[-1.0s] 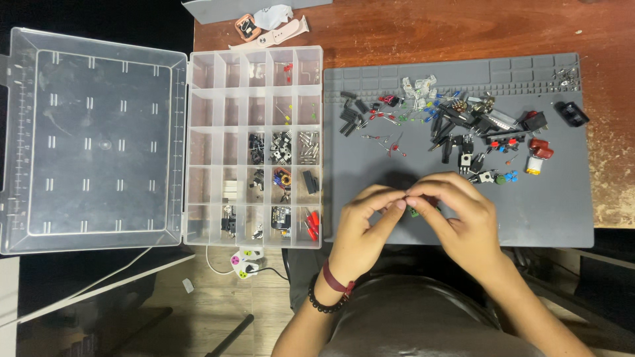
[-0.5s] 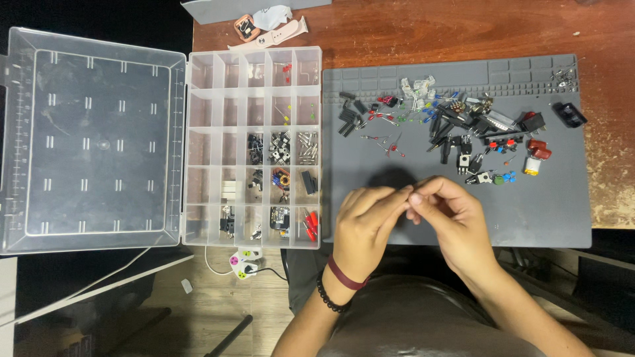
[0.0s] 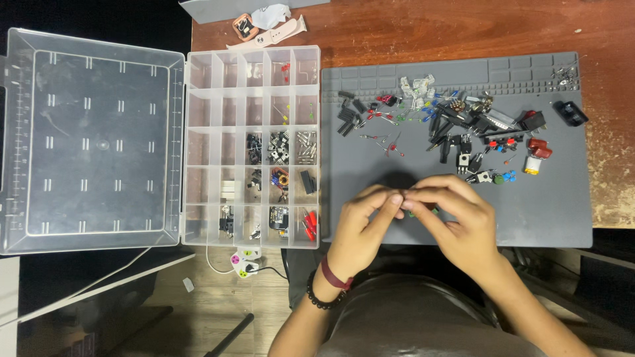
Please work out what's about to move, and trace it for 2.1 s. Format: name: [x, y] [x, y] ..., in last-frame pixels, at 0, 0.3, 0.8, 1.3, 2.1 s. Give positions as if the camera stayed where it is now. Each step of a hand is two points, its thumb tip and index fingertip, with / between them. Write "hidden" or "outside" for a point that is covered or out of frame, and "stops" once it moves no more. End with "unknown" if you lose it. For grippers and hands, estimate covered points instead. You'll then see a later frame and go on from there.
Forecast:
left hand: [396, 196]/[409, 200] [406, 199]/[409, 179] [393, 196]/[402, 193] [384, 206]/[391, 188] [274, 190]/[272, 185]
right hand: [406, 202]/[406, 196] [417, 189]/[412, 190] [403, 205]/[406, 192] [403, 196]/[402, 196] [395, 208]/[388, 216]

